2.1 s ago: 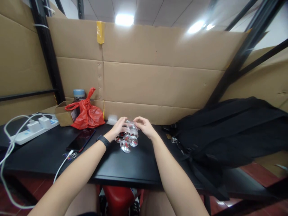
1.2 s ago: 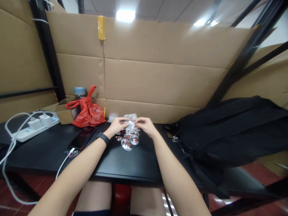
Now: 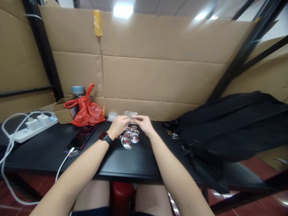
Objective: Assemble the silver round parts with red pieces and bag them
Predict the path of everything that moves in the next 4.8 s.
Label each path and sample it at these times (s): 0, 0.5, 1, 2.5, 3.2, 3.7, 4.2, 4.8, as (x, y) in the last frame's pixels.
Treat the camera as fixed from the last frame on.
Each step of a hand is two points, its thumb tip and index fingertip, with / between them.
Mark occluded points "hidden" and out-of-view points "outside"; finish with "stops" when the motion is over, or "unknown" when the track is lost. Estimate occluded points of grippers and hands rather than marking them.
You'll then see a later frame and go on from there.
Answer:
small clear plastic bag: (131, 117) (131, 120) (130, 120) (132, 123) (131, 124) (130, 117) (130, 119) (139, 118)
spare clear plastic bag: (128, 113) (110, 111) (113, 116) stops
left hand: (130, 123)/(132, 123) (110, 117)/(113, 117) (115, 118)/(116, 119) (130, 132)/(132, 120) (130, 135)/(131, 119) (129, 118)/(129, 121) (130, 120)/(127, 120) (121, 118)/(121, 111)
right hand: (132, 120)/(131, 118) (137, 118)/(137, 113) (135, 123)/(131, 120) (133, 118)/(136, 120) (133, 117)/(135, 120) (133, 118)/(135, 115) (134, 118)/(133, 119) (144, 121)/(141, 112)

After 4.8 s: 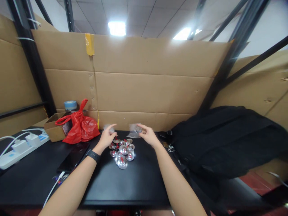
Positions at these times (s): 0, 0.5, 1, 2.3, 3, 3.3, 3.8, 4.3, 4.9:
small clear plastic bag: (135, 130) (144, 134) (146, 134) (119, 132) stops
silver round disc: hidden hidden hidden hidden hidden hidden hidden (131, 145) (128, 139)
left hand: (116, 133)/(116, 124) (117, 135)/(120, 131) (108, 130)/(110, 126) (113, 137)/(117, 135) (106, 150)/(108, 144) (107, 151)/(108, 144) (106, 149)/(107, 146) (104, 151)/(106, 147) (127, 141)/(128, 142)
right hand: (139, 135)/(136, 125) (149, 138)/(147, 129) (150, 135)/(149, 129) (137, 141)/(135, 138) (136, 143)/(134, 139) (135, 145)/(134, 139) (129, 161)/(127, 157) (134, 144)/(134, 147) (129, 139)/(128, 140)

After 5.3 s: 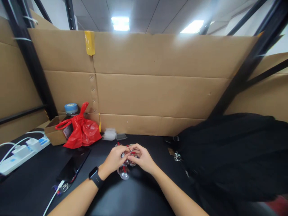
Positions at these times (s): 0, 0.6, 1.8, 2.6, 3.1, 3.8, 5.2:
silver round disc: (132, 154) (148, 147) (147, 148) hidden hidden hidden hidden
silver round disc: hidden hidden (128, 151) (137, 146) (147, 148) (145, 148) (145, 148)
small red piece: (130, 154) (112, 149) hidden hidden hidden hidden (108, 148)
small red piece: hidden hidden (124, 148) (116, 143) (114, 145) hidden (110, 147)
left hand: (129, 153)/(130, 155) (114, 148)/(113, 151) (123, 147)/(124, 147) (113, 143)/(113, 144) (114, 147)/(116, 146) (121, 147)/(124, 144) (131, 161)/(137, 150)
right hand: (128, 159)/(130, 151) (145, 148)/(147, 147) (129, 154)/(131, 147) (137, 150)/(137, 141) (147, 149)/(145, 147) (141, 151)/(140, 146) (131, 158)/(130, 152)

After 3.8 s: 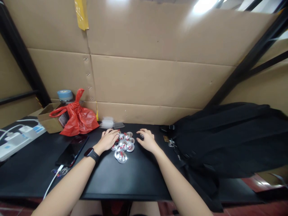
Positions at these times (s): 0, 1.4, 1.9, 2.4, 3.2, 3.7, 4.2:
silver round disc: hidden (130, 139) (130, 134) (131, 136) (145, 132) (144, 135) (145, 135)
silver round disc: hidden hidden hidden hidden (116, 139) (116, 139) (121, 137)
small red piece: hidden hidden (133, 131) (132, 136) (108, 135) hidden hidden
left hand: (119, 135)/(121, 132) (128, 147)/(134, 137) (126, 142)/(129, 133) (128, 141)/(129, 137) (108, 134)/(106, 135) (116, 138)/(117, 139) (118, 137)/(120, 136)
right hand: (138, 138)/(137, 134) (128, 144)/(127, 139) (133, 134)/(131, 132) (134, 133)/(128, 129) (141, 133)/(143, 130) (142, 138)/(141, 135) (128, 143)/(128, 131)

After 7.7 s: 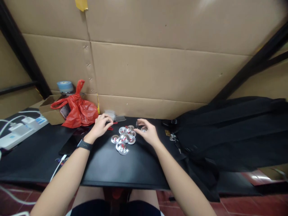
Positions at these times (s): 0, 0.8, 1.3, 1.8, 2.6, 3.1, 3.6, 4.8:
silver round disc: (137, 125) (144, 130) (145, 131) (145, 131) hidden hidden hidden hidden
silver round disc: hidden (127, 130) (129, 131) (127, 128) (131, 127) (145, 130) stops
small red piece: (115, 124) (110, 127) hidden hidden hidden hidden hidden hidden
small red piece: hidden hidden hidden (125, 125) (119, 125) (110, 127) (111, 128) hidden
left hand: (113, 124)/(113, 125) (109, 125)/(108, 126) (115, 127)/(117, 128) (123, 129)/(125, 126) (116, 125)/(117, 125) (108, 126)/(108, 128) (108, 128)/(109, 127) (119, 130)/(119, 132)
right hand: (134, 130)/(137, 121) (141, 131)/(140, 127) (127, 131)/(124, 128) (130, 131)/(125, 125) (130, 132)/(130, 123) (143, 133)/(143, 128) (144, 134)/(143, 130) (145, 134)/(142, 131)

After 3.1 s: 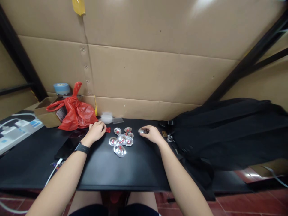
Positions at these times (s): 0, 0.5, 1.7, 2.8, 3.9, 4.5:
silver round disc: (117, 131) (117, 131) (117, 131) (126, 131) (142, 132) (144, 132)
small red piece: (117, 130) (117, 130) (116, 130) (124, 130) (108, 129) (110, 130)
left hand: (106, 128)/(106, 129) (106, 130)/(107, 128) (117, 131)/(117, 134) (123, 130)/(123, 130) (107, 127)/(109, 128) (110, 128)/(112, 128)
right hand: (141, 134)/(141, 130) (142, 135)/(141, 131) (143, 135)/(140, 132) (126, 138)/(126, 128) (141, 134)/(140, 131) (130, 135)/(125, 134)

